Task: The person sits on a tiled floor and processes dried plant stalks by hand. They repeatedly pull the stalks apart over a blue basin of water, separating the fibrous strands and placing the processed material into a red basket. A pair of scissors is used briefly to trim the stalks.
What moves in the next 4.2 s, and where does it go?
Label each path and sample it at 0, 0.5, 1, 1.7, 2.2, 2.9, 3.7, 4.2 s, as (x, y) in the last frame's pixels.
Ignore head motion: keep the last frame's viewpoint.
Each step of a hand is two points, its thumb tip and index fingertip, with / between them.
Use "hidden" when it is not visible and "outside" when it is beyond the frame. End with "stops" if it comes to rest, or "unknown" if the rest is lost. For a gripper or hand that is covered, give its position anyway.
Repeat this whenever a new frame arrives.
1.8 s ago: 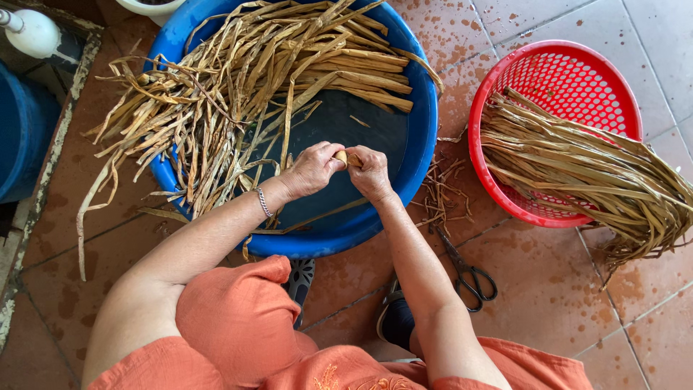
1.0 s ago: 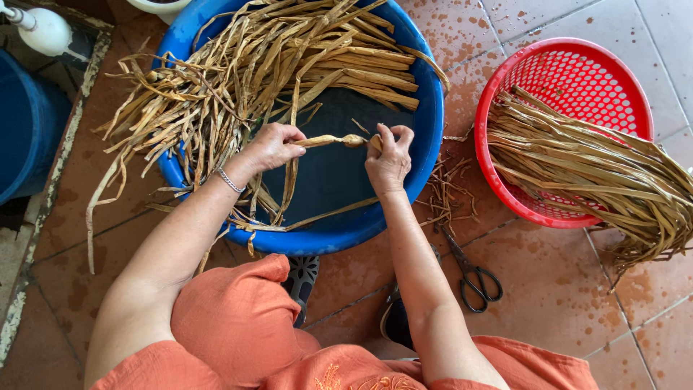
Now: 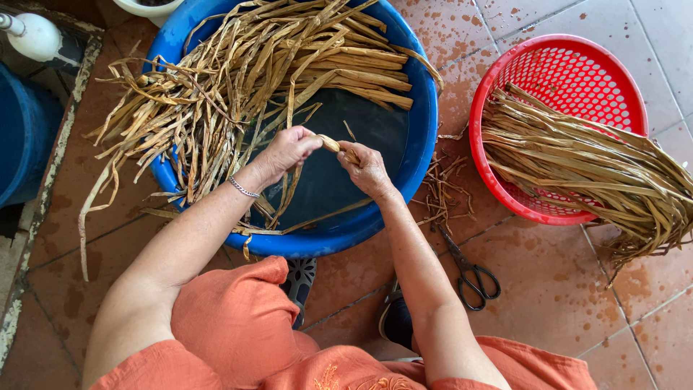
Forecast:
small bunch of dried plant stalks: (336, 147) (344, 156) (340, 162) (344, 157) (362, 147) (401, 136) (432, 161) (347, 170)
left hand: (320, 142)/(317, 144) (334, 157)/(330, 152) (333, 160)/(332, 160) (321, 184)/(327, 175) (358, 140)/(360, 153) (385, 150)/(382, 165) (316, 202)/(319, 203) (305, 115)/(306, 93)
right hand: (340, 157)/(338, 147) (342, 157)/(343, 150) (342, 161)/(339, 155) (349, 131)/(349, 135) (361, 119)/(349, 121) (457, 76)/(457, 69) (608, 105)/(601, 100) (371, 125)/(364, 129)

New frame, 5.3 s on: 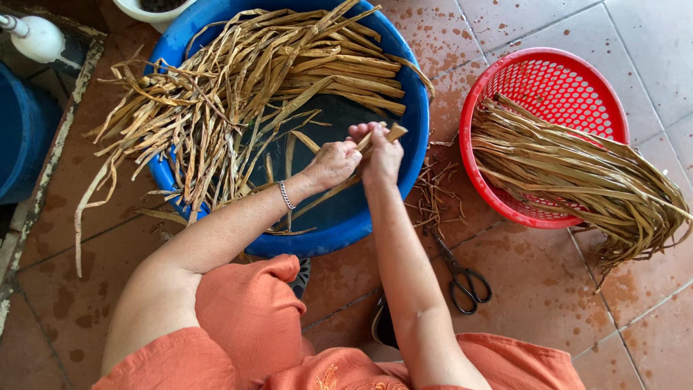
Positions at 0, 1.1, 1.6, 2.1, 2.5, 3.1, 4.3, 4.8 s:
small bunch of dried plant stalks: (352, 173) (396, 161) (397, 174) (406, 122) (383, 157) (374, 179) (377, 156) (400, 162)
left hand: (357, 148)/(356, 153) (322, 202)/(323, 197) (311, 226)/(318, 211) (324, 202)/(330, 184) (336, 143)/(341, 122) (326, 144)/(326, 145) (357, 164)/(355, 171) (323, 194)/(320, 197)
right hand: (376, 124)/(371, 126) (483, 105)/(483, 106) (438, 94)/(432, 94) (485, 63)/(474, 59) (419, 93)/(414, 95) (378, 128)/(374, 124) (426, 111)/(417, 120) (515, 114)/(508, 111)

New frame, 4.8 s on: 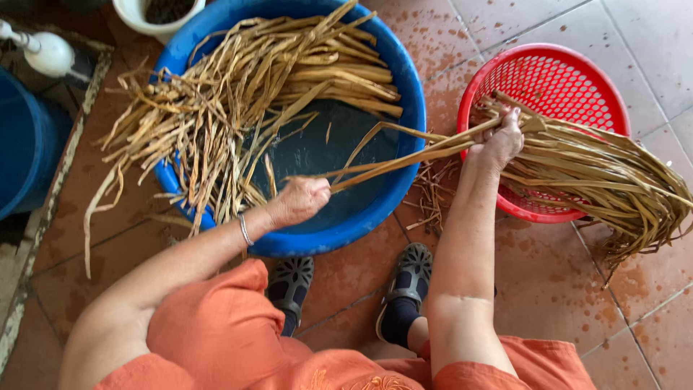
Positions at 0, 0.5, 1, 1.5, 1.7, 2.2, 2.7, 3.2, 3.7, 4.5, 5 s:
small bunch of dried plant stalks: (401, 161) (325, 177) (349, 188) (353, 190) (353, 192) (358, 188) (345, 176) (366, 159) (392, 157) (344, 187) (363, 186)
single dried plant stalk: hidden (300, 111) (322, 118) (314, 117) (299, 108) (318, 141) hidden hidden hidden hidden hidden
left hand: (325, 195)/(322, 198) (287, 153)/(296, 146) (308, 127)/(313, 121) (307, 99)/(303, 89) (279, 81)/(272, 76) (297, 141)/(293, 132) (336, 142)/(338, 156) (346, 166)/(345, 179) (331, 180)/(326, 188) (315, 159)/(305, 155) (315, 165)/(313, 159)
right hand: (514, 110)/(507, 108) (314, 163)/(310, 158) (343, 140)/(342, 143) (351, 142)/(344, 146) (357, 145)/(348, 148) (349, 143)/(348, 147) (350, 137)/(338, 132) (415, 111)/(407, 116) (492, 112)/(484, 109) (332, 154)/(330, 151) (375, 133)/(373, 134)

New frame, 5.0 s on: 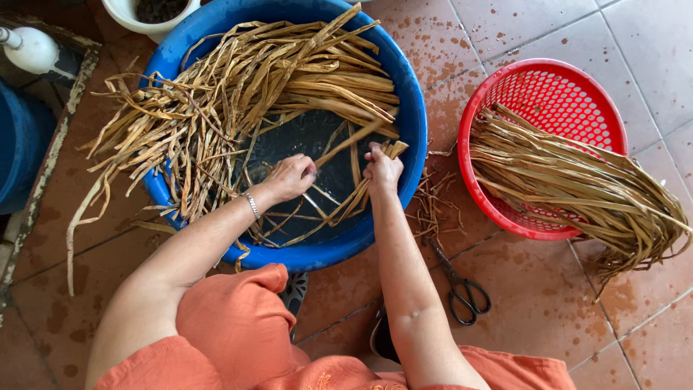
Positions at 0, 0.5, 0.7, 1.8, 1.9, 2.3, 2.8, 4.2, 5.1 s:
small bunch of dried plant stalks: (360, 193) (353, 173) (348, 161) (339, 167) (337, 167) (337, 163) (343, 169) (357, 178) (385, 146)
left hand: (311, 170)/(309, 164) (307, 165)/(309, 162) (292, 140)/(299, 141) (305, 167)/(304, 172) (313, 169)/(311, 180) (307, 148)/(304, 144) (330, 173)/(325, 172) (333, 170)/(335, 161) (378, 154)/(370, 160)
right hand: (372, 140)/(371, 140) (358, 156)/(352, 146) (350, 164)/(346, 155) (346, 167)/(344, 174) (345, 166)/(343, 172) (336, 170)/(332, 170) (335, 173)/(336, 174) (372, 141)/(366, 142) (431, 103)/(420, 105)

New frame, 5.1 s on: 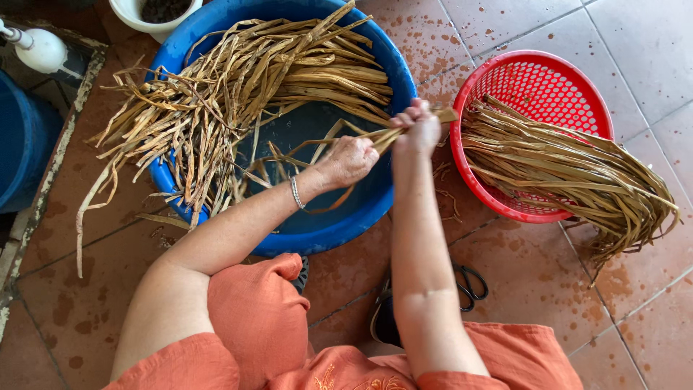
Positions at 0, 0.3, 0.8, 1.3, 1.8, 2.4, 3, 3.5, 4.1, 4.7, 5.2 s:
small bunch of dried plant stalks: (381, 140) (396, 140) (423, 147) (449, 162) (444, 154) (330, 188) (348, 186) (347, 180) (334, 174) (383, 145) (411, 149)
left hand: (375, 147)/(367, 154) (377, 157)/(368, 162) (379, 177)/(373, 179) (353, 201)/(348, 203) (293, 199)/(287, 202) (287, 127)/(284, 105) (294, 190)/(288, 188) (294, 167)/(286, 174) (340, 142)/(339, 147) (344, 168)/(341, 177) (325, 191)/(317, 196)
right hand: (425, 97)/(414, 99) (448, 91)/(438, 92) (500, 99)/(495, 97) (577, 125)/(574, 115) (602, 109)/(593, 104) (327, 151)/(320, 160) (367, 134)/(363, 135) (345, 131)/(346, 128) (349, 125)/(339, 127) (447, 99)/(437, 102) (521, 119)/(511, 115)

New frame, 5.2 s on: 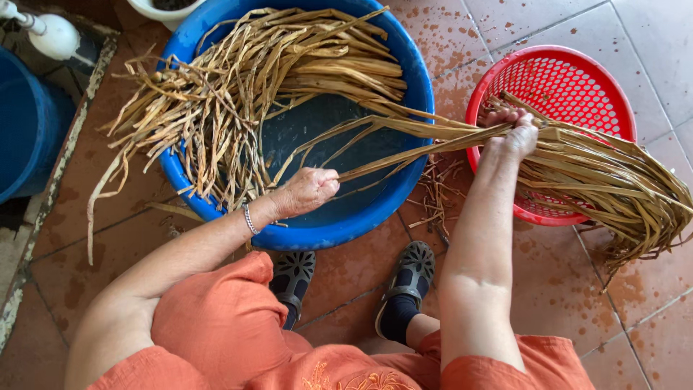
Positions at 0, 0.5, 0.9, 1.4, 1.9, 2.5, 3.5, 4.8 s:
small bunch of dried plant stalks: (422, 145) (407, 135) (330, 171) (356, 174) (359, 173) (350, 164) (374, 139) (403, 134)
left hand: (333, 186)/(325, 190) (307, 188)/(314, 164) (294, 158)/(298, 160) (308, 108)/(309, 81) (300, 197)/(302, 200) (332, 145)/(333, 143) (361, 145)/(359, 165) (275, 189)/(271, 194)
right hand: (538, 117)/(528, 113) (517, 100)/(511, 100) (312, 174)/(310, 175) (357, 136)/(357, 138) (382, 123)/(375, 121) (351, 131)/(358, 129) (405, 98)/(397, 100) (516, 91)/(509, 94)

